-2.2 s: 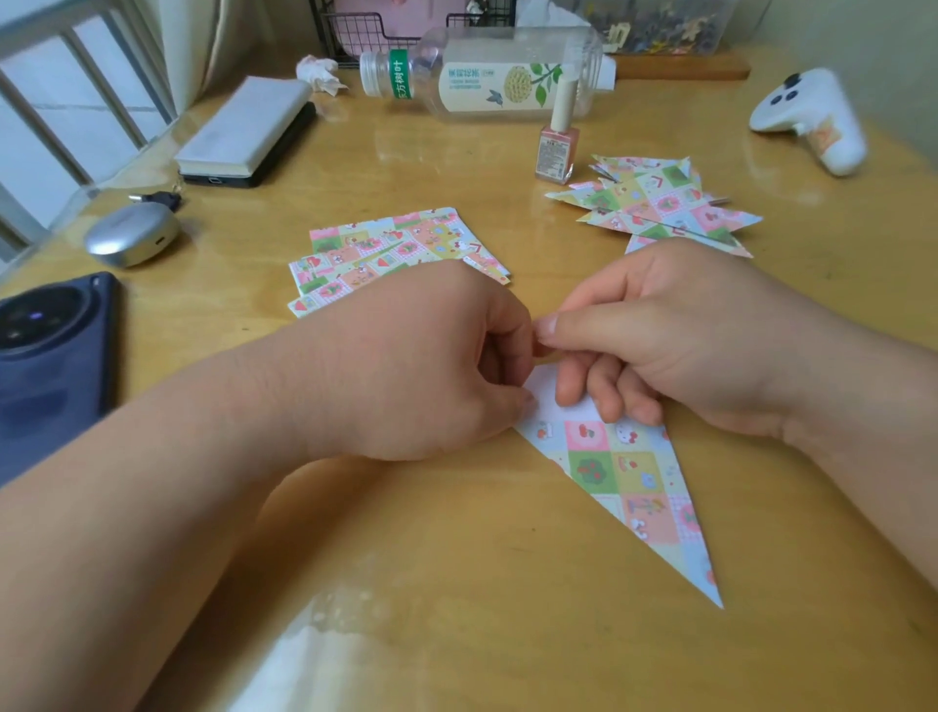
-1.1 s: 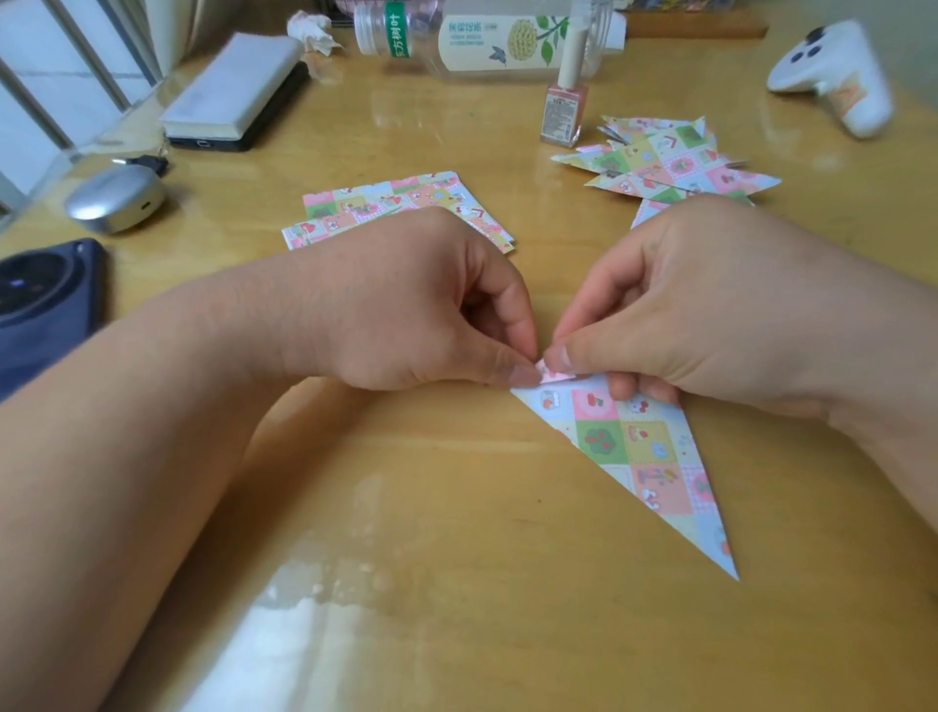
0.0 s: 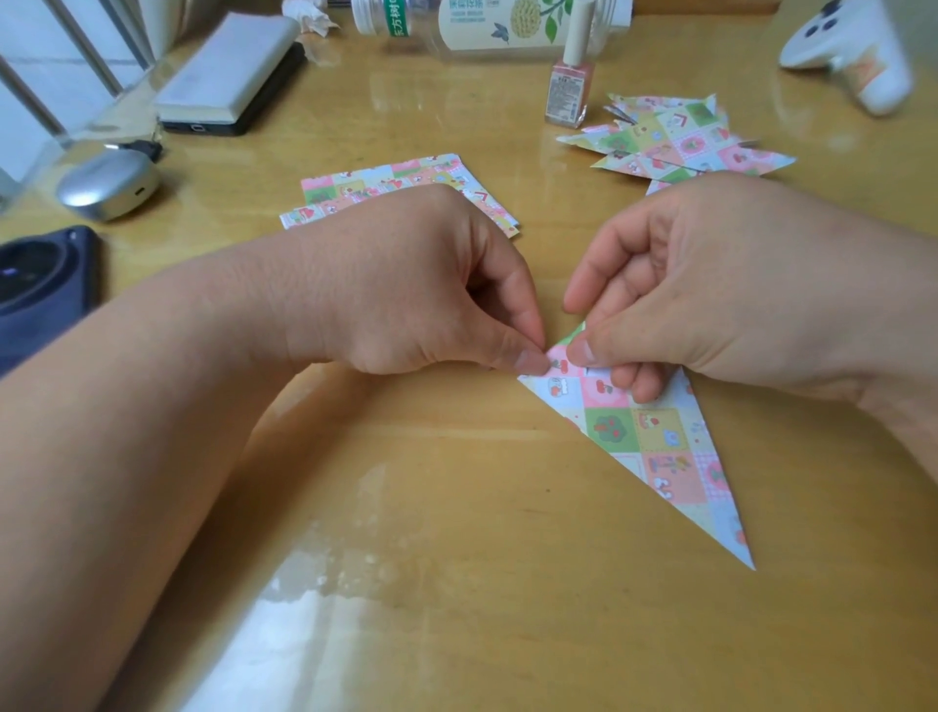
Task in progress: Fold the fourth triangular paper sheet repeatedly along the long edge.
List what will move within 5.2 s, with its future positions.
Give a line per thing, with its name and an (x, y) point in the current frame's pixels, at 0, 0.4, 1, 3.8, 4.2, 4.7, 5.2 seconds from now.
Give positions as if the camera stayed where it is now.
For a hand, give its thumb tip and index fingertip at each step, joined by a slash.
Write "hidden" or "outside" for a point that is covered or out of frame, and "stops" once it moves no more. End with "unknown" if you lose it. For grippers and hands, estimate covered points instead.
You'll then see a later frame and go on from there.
patterned folded origami paper: (640, 426) (641, 426) (645, 427) (641, 426) (644, 426) (605, 407) (648, 416)
left hand: (567, 366)/(556, 353) (568, 367)/(554, 353) (578, 383)/(542, 366) (529, 422)/(508, 395) (559, 393)/(534, 383) stops

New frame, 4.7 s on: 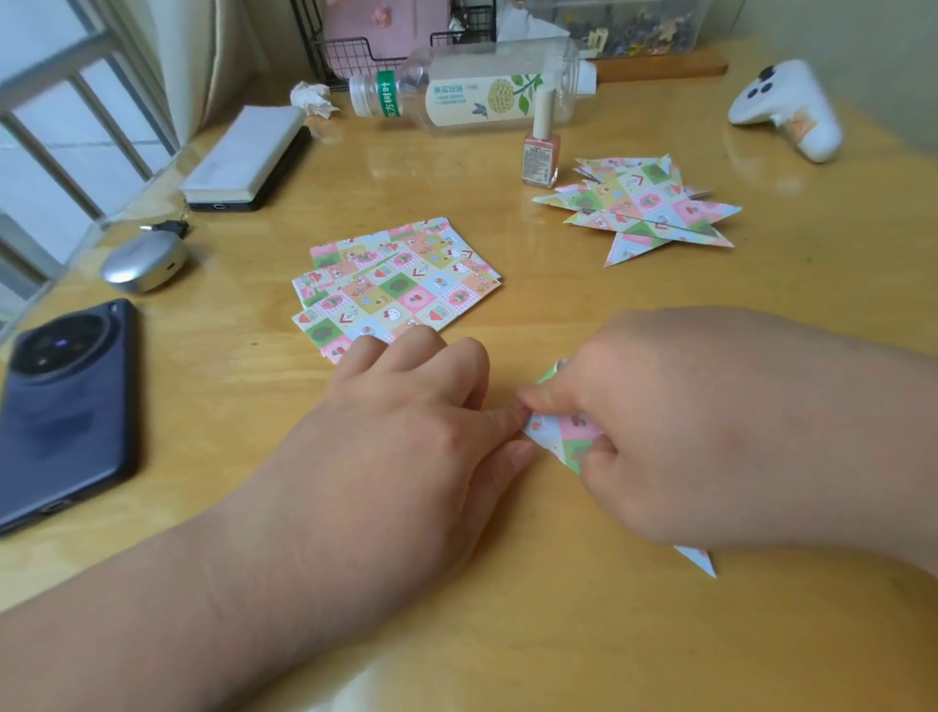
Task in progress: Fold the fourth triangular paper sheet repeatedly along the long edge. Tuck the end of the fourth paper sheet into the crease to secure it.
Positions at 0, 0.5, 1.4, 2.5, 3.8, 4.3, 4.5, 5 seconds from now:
patterned folded origami paper: (577, 437) (614, 444) (573, 366) (555, 366) (558, 294) (561, 293) (566, 289) (578, 306)
left hand: (528, 433)/(519, 423) (528, 431)/(520, 419) (541, 281)/(541, 315) (515, 288)/(514, 313) (483, 273)/(486, 272) (493, 282)/(507, 269) (482, 289)/(511, 269) (510, 289)/(505, 293)

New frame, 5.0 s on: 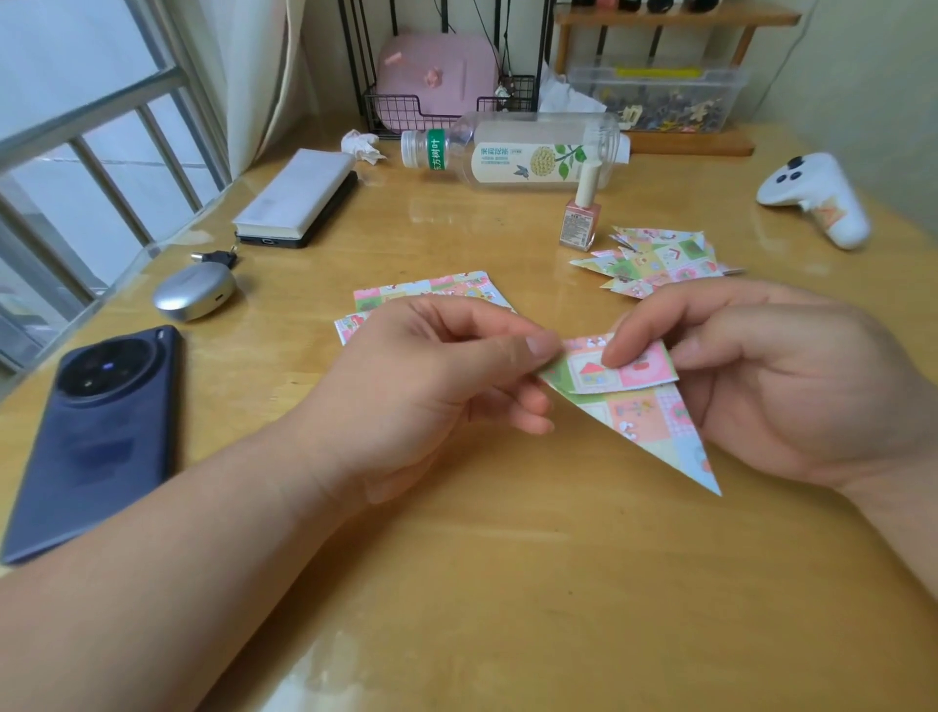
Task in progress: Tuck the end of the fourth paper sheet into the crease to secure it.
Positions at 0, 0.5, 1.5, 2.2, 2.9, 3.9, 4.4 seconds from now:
patterned folded origami paper: (633, 388) (621, 386) (627, 360) (638, 354) (625, 353) (619, 386) (606, 420)
left hand: (567, 364)/(560, 367) (562, 380)/(548, 349) (567, 378)/(558, 355) (551, 340)/(553, 381) (562, 353)/(557, 387) (570, 361)/(577, 370) (562, 371)/(562, 392)
right hand: (676, 379)/(611, 363) (620, 363)/(591, 304) (575, 400)/(569, 274) (593, 404)/(580, 255) (621, 390)/(600, 236) (597, 405)/(576, 267) (583, 380)/(584, 382)

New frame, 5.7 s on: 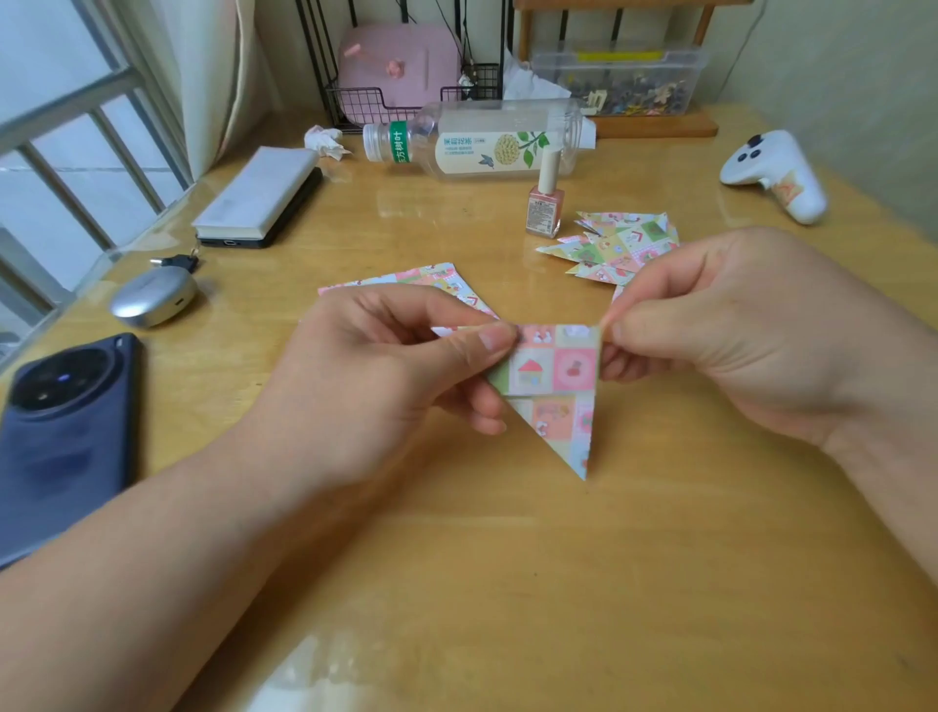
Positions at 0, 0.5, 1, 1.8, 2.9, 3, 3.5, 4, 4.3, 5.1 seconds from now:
patterned folded origami paper: (551, 376) (552, 383) (574, 385) (552, 313) (533, 307) (538, 304) (540, 321) (533, 346) (549, 372) (576, 380)
left hand: (509, 340)/(508, 357) (521, 345)/(522, 363) (508, 320)/(504, 396) (507, 350)/(507, 284) (470, 299)/(444, 282) (470, 299)/(451, 285) (470, 313)/(475, 289) (489, 334)/(485, 316) (497, 328)/(498, 339) (502, 352)/(513, 339)
right hand: (614, 345)/(596, 347) (536, 353)/(538, 368) (579, 347)/(582, 376) (553, 362)/(533, 316) (543, 379)/(516, 252) (545, 346)/(524, 247) (544, 376)/(548, 324) (530, 497)/(482, 387) (538, 333)/(569, 224) (568, 338)/(549, 309)

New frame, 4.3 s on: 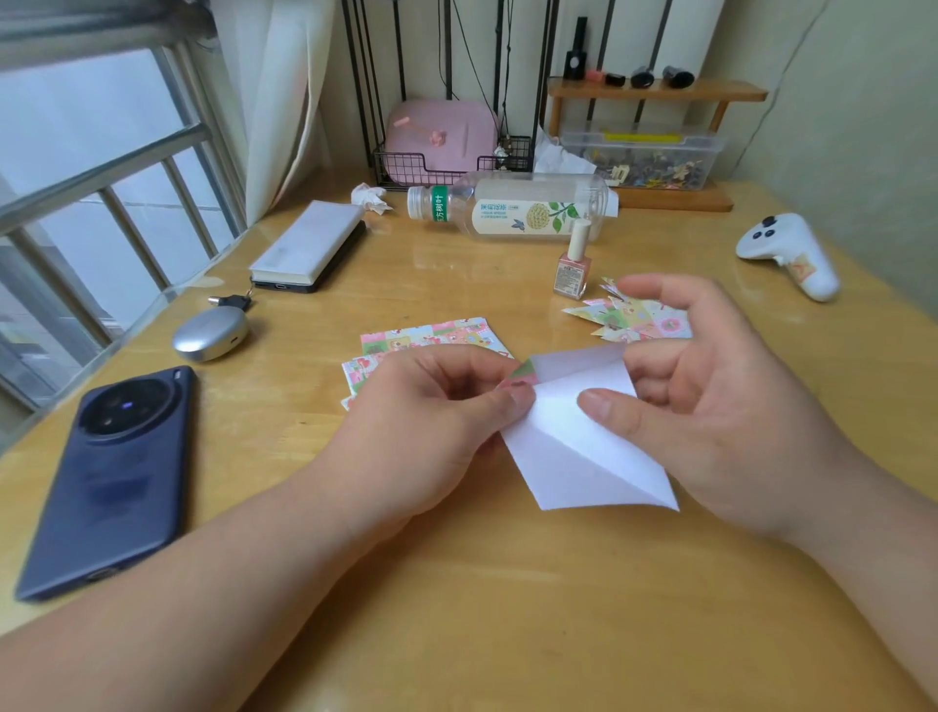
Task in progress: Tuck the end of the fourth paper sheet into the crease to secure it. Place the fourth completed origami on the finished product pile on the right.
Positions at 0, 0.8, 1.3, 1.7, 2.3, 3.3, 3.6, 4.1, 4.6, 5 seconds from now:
patterned folded origami paper: (583, 435) (609, 444) (610, 440) (613, 416) (598, 402) (595, 381) (617, 393) (616, 419) (636, 452) (612, 464)
left hand: (534, 389)/(536, 399) (540, 412)/(551, 401) (511, 417)/(557, 411) (560, 425)/(554, 421) (559, 425)/(515, 385) (550, 384)/(549, 424) (580, 402)/(530, 454) (585, 429)/(532, 471) (562, 449)/(533, 497) (587, 459)/(522, 499)
right hand: (576, 398)/(607, 303) (603, 405)/(585, 377) (586, 415)/(577, 335) (585, 425)/(571, 351) (593, 403)/(579, 334) (624, 441)/(586, 311) (684, 474)/(598, 298) (610, 438)/(576, 423) (605, 463)/(656, 471) (592, 459)/(585, 470)

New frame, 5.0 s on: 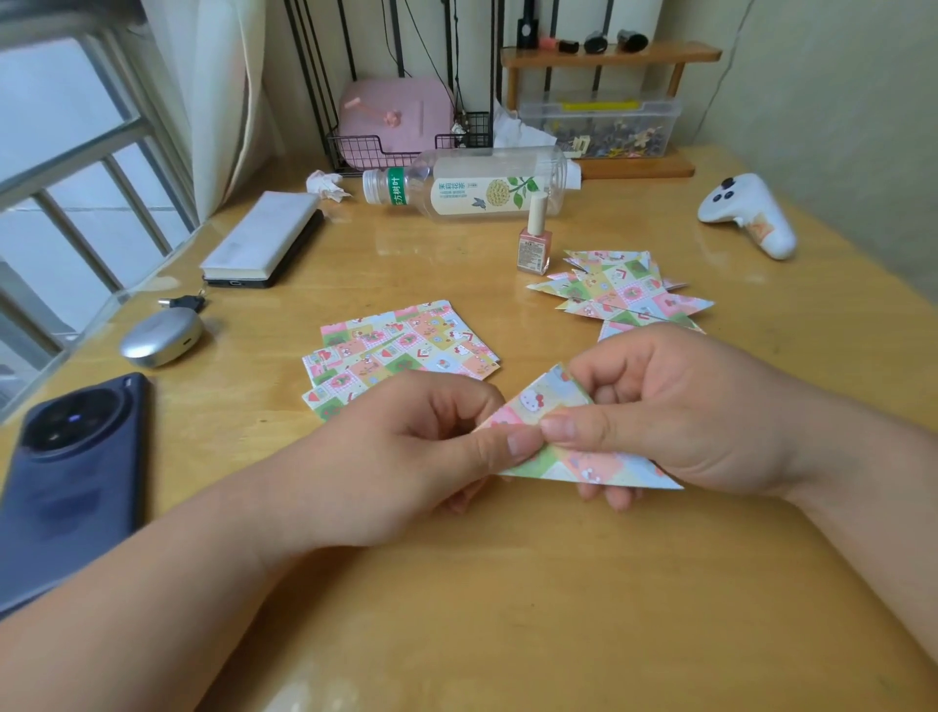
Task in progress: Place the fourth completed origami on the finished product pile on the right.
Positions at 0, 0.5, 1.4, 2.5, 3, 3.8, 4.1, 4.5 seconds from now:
patterned folded origami paper: (567, 435) (539, 368) (540, 368) (510, 333) (508, 357) (622, 259) (623, 265) (612, 260)
left hand: (540, 432)/(482, 478) (509, 378)/(442, 431) (494, 353)/(398, 415) (509, 371)/(463, 361) (489, 364)/(443, 354) (488, 372)/(465, 389) (468, 372)/(448, 369) (458, 379)/(446, 332)
right hand: (545, 431)/(543, 444) (602, 402)/(639, 432) (563, 373)/(581, 391) (532, 398)/(506, 428) (580, 347)/(584, 353) (689, 272)/(698, 267) (691, 266)/(709, 268) (590, 326)/(607, 337)

